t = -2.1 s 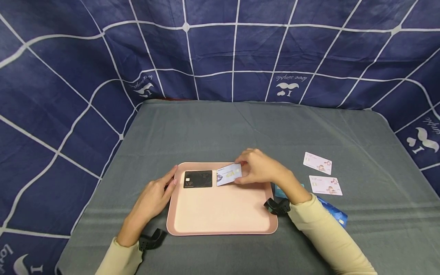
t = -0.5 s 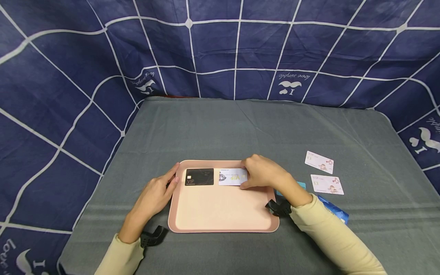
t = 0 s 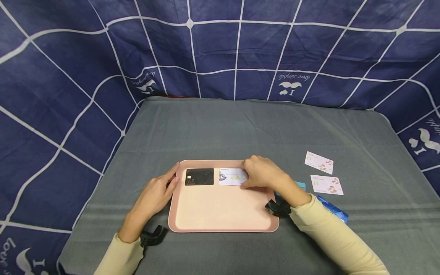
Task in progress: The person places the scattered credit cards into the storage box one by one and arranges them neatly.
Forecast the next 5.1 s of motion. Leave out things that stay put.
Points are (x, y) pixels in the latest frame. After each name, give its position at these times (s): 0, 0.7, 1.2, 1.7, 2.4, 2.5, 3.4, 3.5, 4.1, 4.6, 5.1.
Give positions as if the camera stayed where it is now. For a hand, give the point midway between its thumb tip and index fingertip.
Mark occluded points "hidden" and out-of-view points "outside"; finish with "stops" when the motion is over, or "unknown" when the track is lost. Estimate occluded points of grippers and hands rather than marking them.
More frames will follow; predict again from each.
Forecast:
right hand: (241, 185) (241, 186) (244, 185) (247, 183) (248, 173) (251, 171) (279, 178) (281, 179) (288, 186) (293, 191) (295, 192)

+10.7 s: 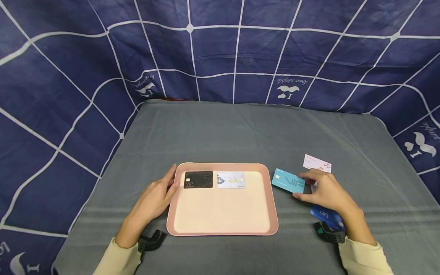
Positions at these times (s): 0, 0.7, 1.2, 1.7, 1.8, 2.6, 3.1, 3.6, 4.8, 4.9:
teal VIP card: (288, 181) (283, 172) (277, 171) (270, 171) (269, 171) (257, 172) (250, 172) (244, 172) (226, 176) (224, 177)
right hand: (296, 189) (292, 182) (284, 180) (278, 179) (276, 179) (262, 180) (256, 179) (250, 179) (231, 181) (229, 183)

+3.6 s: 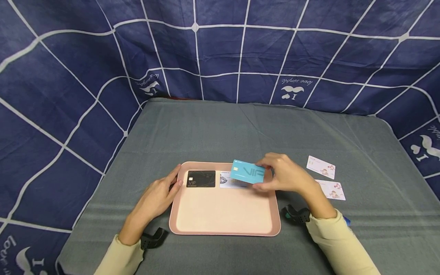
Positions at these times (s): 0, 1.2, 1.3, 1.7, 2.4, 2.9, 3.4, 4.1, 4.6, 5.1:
teal VIP card: (247, 172) (229, 176) (227, 177) (223, 181) (216, 183) (215, 185) (209, 190) (201, 197) stops
right hand: (253, 179) (234, 181) (232, 183) (227, 187) (220, 187) (219, 190) (215, 195) (207, 203) stops

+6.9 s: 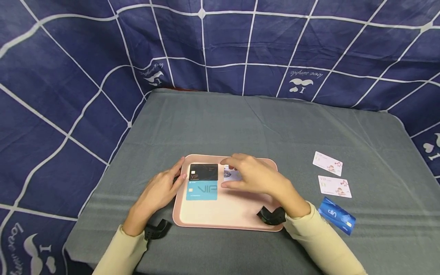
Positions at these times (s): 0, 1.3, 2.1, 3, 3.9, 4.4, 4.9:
right hand: (218, 178) (264, 152) (293, 151) (320, 154) (336, 165) stops

